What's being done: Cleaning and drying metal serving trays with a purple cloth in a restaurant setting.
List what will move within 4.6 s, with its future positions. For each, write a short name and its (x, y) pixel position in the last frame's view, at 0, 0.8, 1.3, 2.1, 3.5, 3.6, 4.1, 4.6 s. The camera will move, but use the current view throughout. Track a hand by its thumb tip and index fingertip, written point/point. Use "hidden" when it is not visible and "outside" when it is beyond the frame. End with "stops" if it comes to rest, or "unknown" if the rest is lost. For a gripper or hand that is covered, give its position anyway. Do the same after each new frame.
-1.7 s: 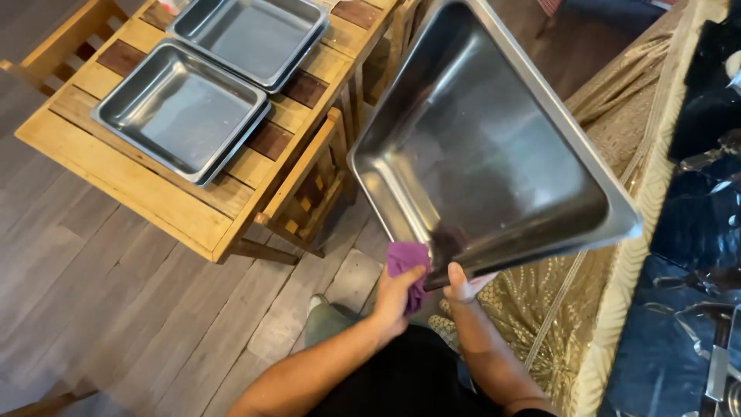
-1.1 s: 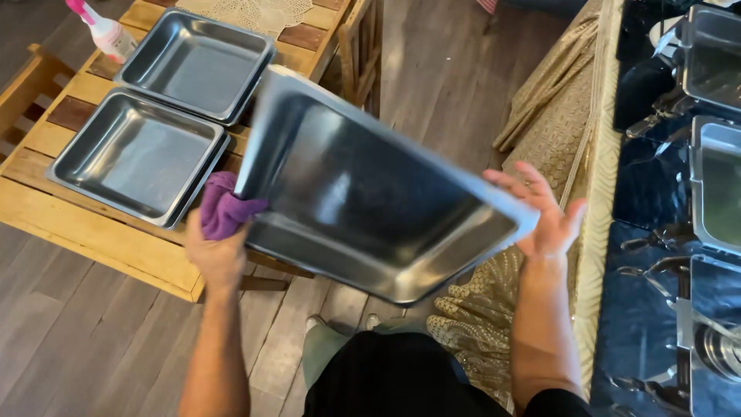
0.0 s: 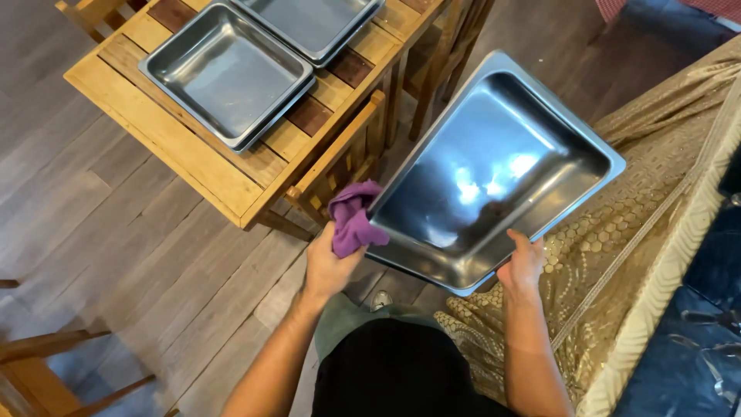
purple cloth: (354, 218) (352, 201) (429, 292) (356, 286) (135, 329) (132, 341) (209, 350) (232, 256)
steel serving tray: (486, 180) (414, 235) (455, 257) (427, 315) (258, 304) (254, 294) (232, 272) (256, 281)
left hand: (365, 245)/(353, 226) (365, 227)/(354, 189) (419, 322)/(421, 290) (352, 298)/(347, 282) (127, 336)/(128, 324) (128, 351)/(126, 339) (224, 398)/(210, 386) (254, 287)/(246, 263)
right hand: (510, 232)/(523, 211) (485, 228)/(500, 209) (478, 249)/(483, 234) (432, 305)/(447, 311) (350, 291)/(336, 285) (346, 285)/(331, 279) (319, 268)/(292, 269) (335, 281)/(317, 296)

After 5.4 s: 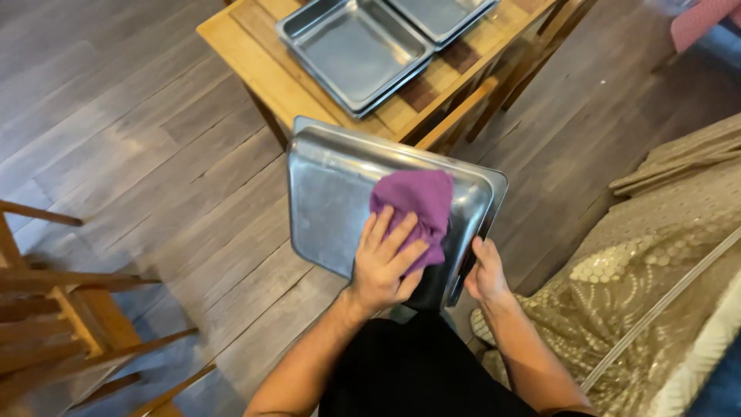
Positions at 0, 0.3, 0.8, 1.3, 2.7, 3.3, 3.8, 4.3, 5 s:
purple cloth: (415, 213) (292, 171) (304, 188) (282, 200) (280, 207) (432, 250) (584, 331) outside outside
steel serving tray: (391, 214) (426, 187) (395, 171) (355, 149) (361, 138) (390, 144) (390, 144) hidden hidden
left hand: (411, 258)/(419, 234) (296, 176)/(293, 167) (263, 150)/(299, 159) (262, 152)/(280, 160) (292, 173)/(286, 185) (436, 229)/(438, 231) (625, 315)/(620, 299) outside outside
right hand: (479, 236)/(455, 229) (485, 265)/(481, 230) (446, 256)/(460, 244) (407, 217)/(418, 195) (398, 208)/(399, 196) (452, 255)/(460, 233) (591, 348)/(584, 324) outside outside

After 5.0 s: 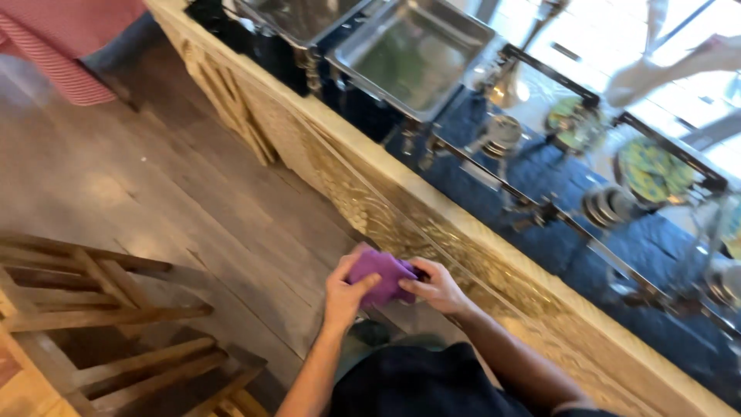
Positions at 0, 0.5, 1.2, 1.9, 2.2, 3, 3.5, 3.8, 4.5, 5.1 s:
purple cloth: (381, 277) (326, 248) (286, 68) (306, 45) (297, 37) (275, 40) (282, 144) (235, 230) (145, 377) outside
steel serving tray: (415, 56) (415, 56) (415, 56) (398, 37) (392, 35) (405, 51) (419, 117) (358, 155) (149, 322) (113, 359)
left hand: (378, 279)/(368, 254) (314, 251)/(309, 233) (302, 23)/(307, 27) (332, 26)/(322, 25) (323, 16)/(319, 15) (310, 23)/(306, 21) (312, 121)/(307, 114) (258, 199)/(252, 201) (147, 380)/(113, 370) outside
right hand: (403, 283)/(400, 273) (339, 260)/(349, 246) (431, 90)/(440, 89) (412, 96)/(432, 104) (422, 91)/(438, 96) (455, 123)/(456, 122) (495, 180)/(473, 170) (448, 187)/(421, 184) (220, 267)/(225, 282) (185, 311)/(178, 316)

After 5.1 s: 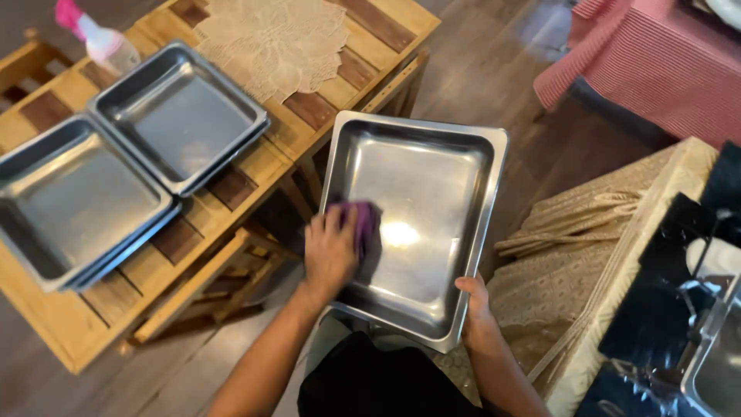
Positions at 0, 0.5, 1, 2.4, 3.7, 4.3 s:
purple cloth: (357, 228) (354, 196) (299, 266) (229, 349) outside outside
steel serving tray: (408, 226) (352, 270) (306, 272) (181, 313) outside outside
left hand: (354, 240)/(354, 207) (352, 223)/(356, 192) (294, 284)/(298, 258) (236, 365)/(224, 342) outside outside
right hand: (459, 279)/(445, 266) (423, 300)/(405, 268) (385, 294)/(366, 268) (243, 327)/(226, 273) (244, 404)/outside (173, 389)/(161, 394)

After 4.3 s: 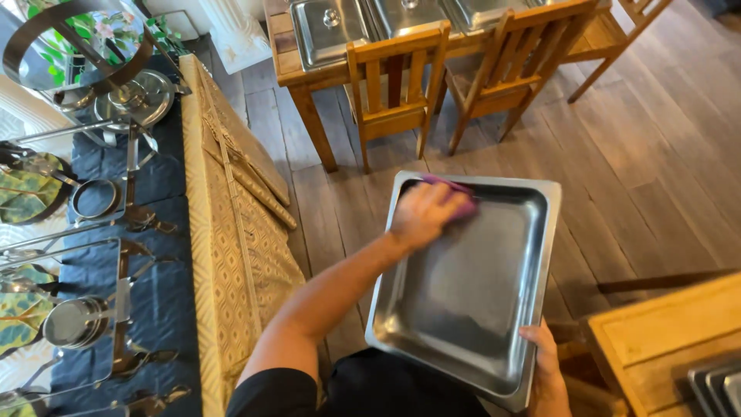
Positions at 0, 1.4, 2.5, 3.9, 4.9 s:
purple cloth: (452, 200) (599, 267) (503, 169) outside outside
steel serving tray: (463, 284) (569, 198) (480, 225) outside outside
left hand: (445, 213)/(462, 197) (592, 269)/(629, 265) (500, 175)/(519, 157) outside outside
right hand: (527, 330)/(521, 305) (632, 234)/(605, 229) (482, 286)/(521, 268) outside outside

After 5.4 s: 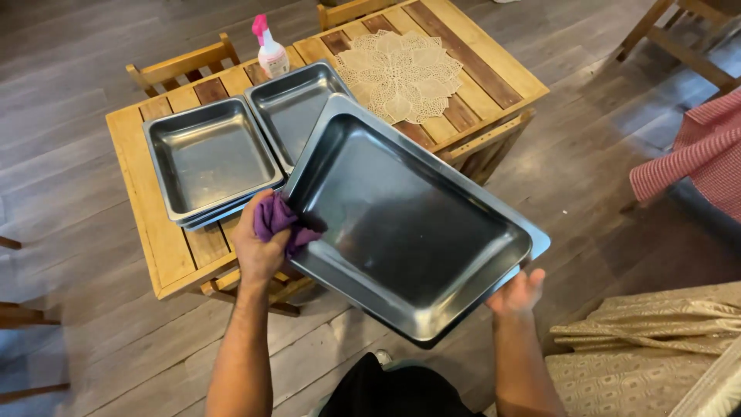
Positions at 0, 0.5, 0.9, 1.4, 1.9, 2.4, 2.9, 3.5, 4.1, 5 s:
purple cloth: (281, 222) (253, 241) (359, 273) (277, 245) (372, 291) (403, 326) (386, 310) (454, 294) (468, 256) (338, 186)
steel serving tray: (408, 220) (378, 208) (401, 175) (366, 206) (423, 273) (453, 285) (516, 316) (407, 305) (449, 263) (446, 206)
left hand: (283, 226)/(268, 193) (264, 235)/(246, 230) (365, 265)/(349, 250) (294, 242)/(266, 237) (373, 290)/(375, 295) (403, 342)/(403, 317) (388, 307)/(373, 276) (454, 310)/(457, 282) (464, 272)/(462, 242) (336, 181)/(332, 170)
right hand: (540, 267)/(502, 235) (458, 274)/(457, 235) (476, 259)/(476, 222) (438, 253)/(425, 242) (491, 261)/(455, 252) (480, 280)/(483, 268) (532, 308)/(533, 300) (459, 303)/(456, 293) (533, 294)/(515, 286) (532, 266)/(513, 234)

